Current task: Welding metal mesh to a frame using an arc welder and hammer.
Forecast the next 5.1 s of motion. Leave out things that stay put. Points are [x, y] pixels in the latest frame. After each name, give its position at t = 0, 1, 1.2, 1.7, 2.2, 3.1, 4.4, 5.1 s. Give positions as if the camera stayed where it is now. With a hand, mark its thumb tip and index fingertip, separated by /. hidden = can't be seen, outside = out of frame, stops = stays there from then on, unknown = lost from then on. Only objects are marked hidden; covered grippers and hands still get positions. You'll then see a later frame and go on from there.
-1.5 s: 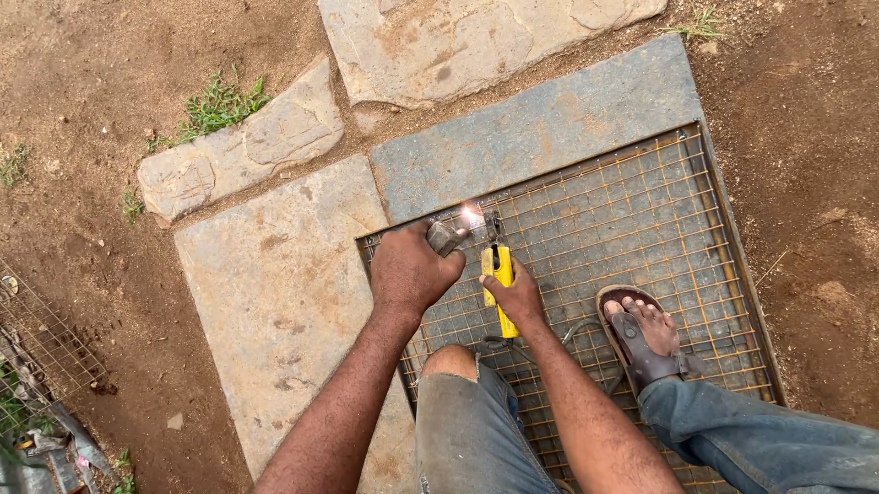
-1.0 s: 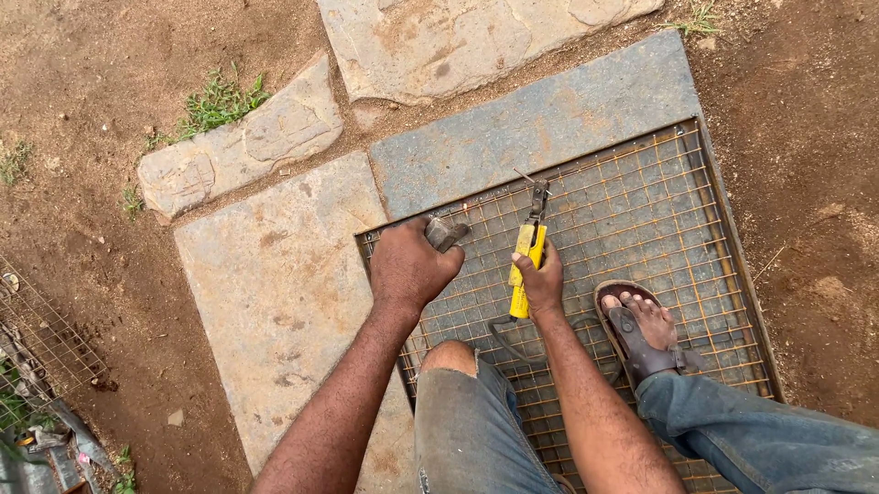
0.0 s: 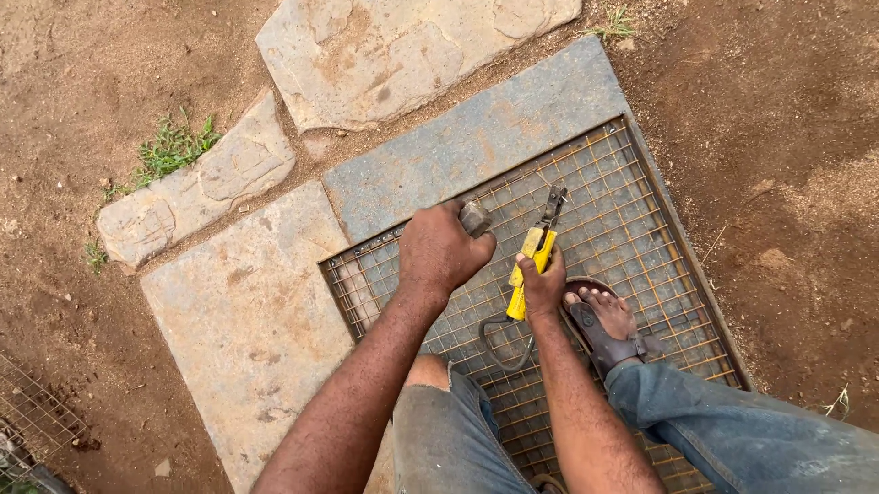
steel hammer: [474, 218] [477, 206] [478, 204] [478, 204] [476, 204] [459, 227] [570, 129] [652, 95]
yellow welding electrode holder with cable: [534, 255] [507, 253] [506, 252] [508, 252] [507, 252] [648, 184] [711, 162] [750, 222]
left hand: [483, 240]/[466, 227] [487, 226]/[462, 205] [485, 225]/[464, 206] [487, 223]/[463, 200] [487, 222]/[462, 201] [466, 243]/[454, 233] [578, 156]/[554, 147] [668, 118]/[634, 97]
right hand: [520, 260]/[536, 243] [489, 264]/[515, 238] [490, 264]/[514, 241] [492, 263]/[517, 241] [491, 264]/[517, 241] [645, 222]/[658, 178] [689, 177]/[703, 155] [728, 226]/[746, 213]

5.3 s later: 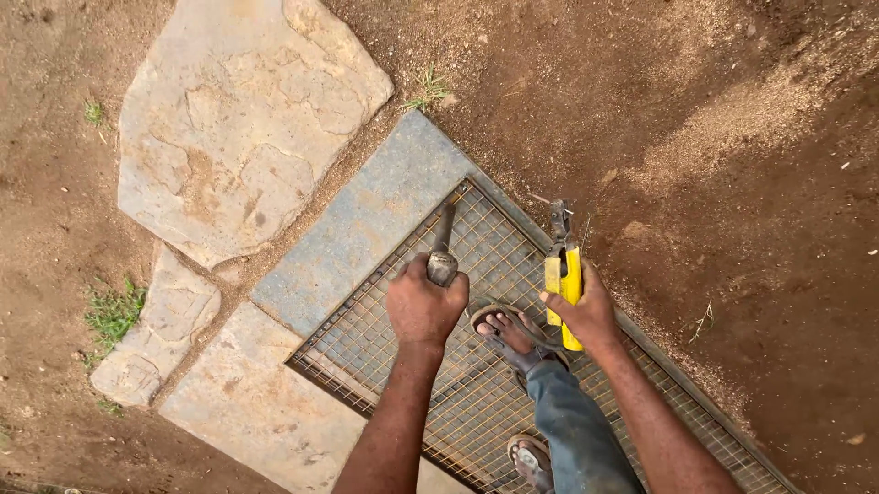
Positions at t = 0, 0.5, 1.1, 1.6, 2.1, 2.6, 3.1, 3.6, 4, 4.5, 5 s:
steel hammer: [442, 255] [451, 243] [432, 219] [440, 246] [456, 258] [444, 245] stops
yellow welding electrode holder with cable: [564, 274] [501, 247] [507, 239] [506, 244] [497, 252] [486, 247] stops
left hand: [460, 274]/[436, 256] [463, 261]/[436, 239] [446, 238]/[423, 221] [451, 270]/[431, 259] [472, 267]/[446, 251] [460, 260]/[433, 245] [461, 261]/[432, 244] [453, 259]/[427, 243] stops
right hand: [546, 290]/[566, 256] [485, 260]/[505, 235] [490, 255]/[510, 227] [487, 265]/[506, 242] [480, 263]/[503, 232] [473, 267]/[502, 235] [475, 264]/[498, 240] [472, 264]/[508, 230] [471, 264]/[498, 238] [472, 264]/[495, 242] [472, 263]/[492, 244]

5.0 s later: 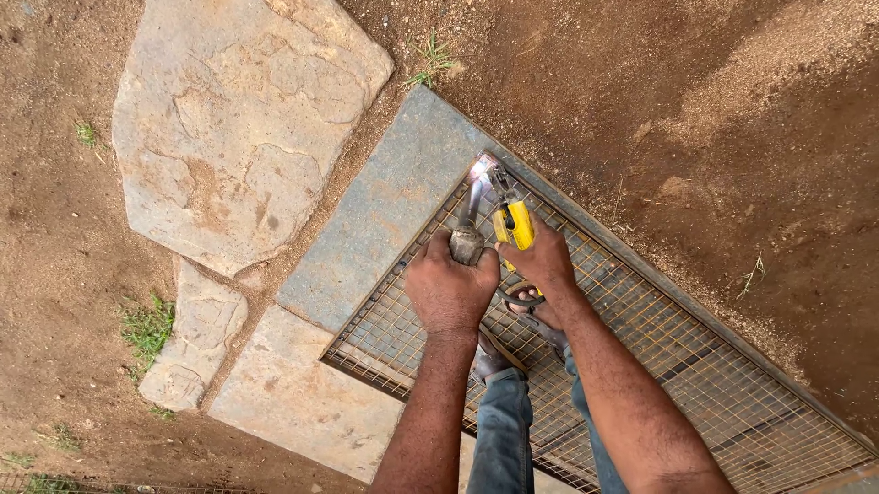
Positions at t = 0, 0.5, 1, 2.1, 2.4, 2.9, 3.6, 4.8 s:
steel hammer: [467, 237] [467, 238] [471, 242] [374, 438] [392, 454] [478, 277] [498, 256] [504, 258]
yellow welding electrode holder with cable: [514, 226] [513, 227] [544, 238] [541, 360] [546, 358] [581, 276] [517, 216] [517, 213]
left hand: [482, 251]/[452, 239] [483, 251]/[454, 240] [486, 256]/[457, 242] [389, 457]/[369, 429] [406, 478]/[385, 446] [498, 293]/[467, 269] [517, 271]/[489, 254] [521, 272]/[488, 249]
right hand: [499, 248]/[518, 224] [499, 247]/[519, 222] [526, 249]/[551, 221] [523, 381]/[533, 329] [524, 389]/[543, 335] [559, 290]/[575, 245] [519, 247]/[538, 193] [538, 210]/[542, 203]

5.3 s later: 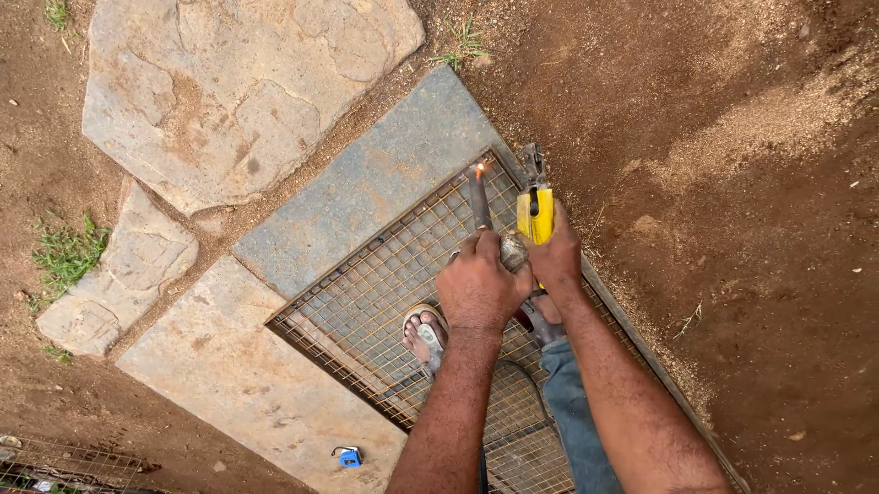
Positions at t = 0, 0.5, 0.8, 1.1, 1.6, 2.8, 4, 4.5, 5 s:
steel hammer: [500, 242] [491, 244] [472, 256] [454, 277] [463, 251] [467, 241] [474, 230] [466, 221] [460, 219]
yellow welding electrode holder with cable: [536, 215] [538, 230] [554, 242] [561, 269] [513, 212] [503, 214] [540, 236] [538, 235] [536, 245]
left hand: [519, 262]/[493, 240] [511, 264]/[484, 240] [490, 280]/[457, 246] [470, 301]/[443, 269] [484, 277]/[451, 246] [484, 256]/[452, 233] [493, 252]/[458, 230] [483, 241]/[451, 221] [474, 237]/[446, 219]
right hand: [522, 239]/[551, 198] [522, 252]/[551, 214] [530, 259]/[556, 225] [542, 279]/[559, 248] [502, 246]/[534, 189] [497, 244]/[529, 191] [521, 262]/[561, 221] [517, 260]/[552, 221] [516, 267]/[549, 234]

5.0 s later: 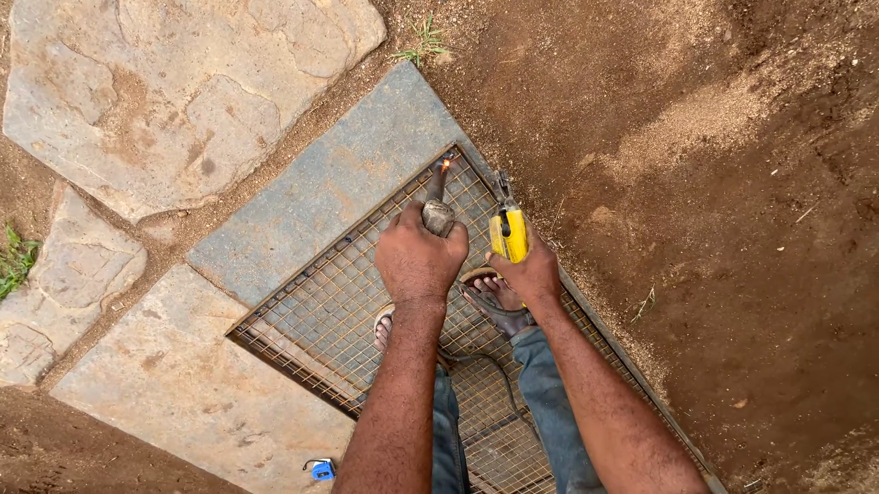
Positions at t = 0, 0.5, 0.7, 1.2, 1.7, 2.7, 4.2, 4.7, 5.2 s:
steel hammer: [438, 210] [414, 246] [411, 336] [358, 440] [449, 451] [455, 249] [337, 357] [306, 382] [320, 389]
yellow welding electrode holder with cable: [508, 236] [523, 256] [510, 299] outside outside [431, 460] outside outside outside
left hand: [452, 228]/[424, 211] [429, 276]/[410, 253] [435, 375]/[409, 344] outside/[416, 466] outside [443, 475]/[451, 444] outside/[425, 483] outside/[432, 493] outside
right hand: [490, 259]/[520, 225] [511, 276]/[529, 238] [511, 331]/[507, 277] outside/[391, 473] [472, 486]/[444, 472] [434, 247]/[456, 253] [362, 380]/[364, 353] [320, 398]/[343, 380] [327, 397]/[347, 379]

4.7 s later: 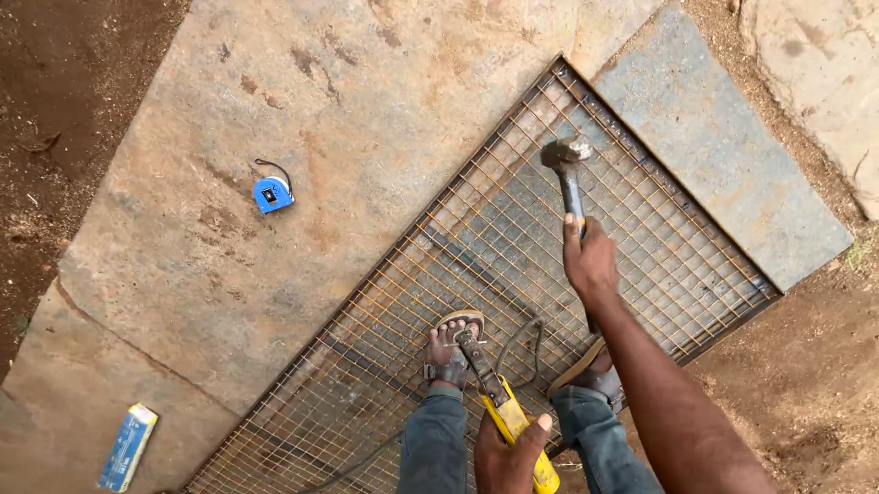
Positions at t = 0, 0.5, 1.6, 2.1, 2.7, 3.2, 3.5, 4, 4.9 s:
steel hammer: [570, 189] [535, 201] [561, 231] [581, 248] [566, 210] [564, 239] [617, 221] [577, 264] [589, 204]
yellow welding electrode holder with cable: [505, 413] [506, 411] [465, 438] [429, 354] [424, 348] [414, 345] [404, 345] [411, 357] [412, 355]
left hand: [544, 422]/[525, 409] [542, 420]/[525, 410] [486, 458]/[483, 434] [441, 364]/[441, 342] [437, 354]/[436, 329] [428, 357]/[429, 331] [425, 361]/[426, 339] [423, 360]/[425, 336] [429, 371]/[426, 348]
right hand: [567, 217]/[579, 237] [548, 220]/[562, 236] [587, 282]/[596, 246] [587, 296]/[598, 258] [580, 266]/[591, 231] [579, 282]/[588, 247] [604, 281]/[615, 267] [604, 289]/[617, 285] [590, 256]/[603, 256]

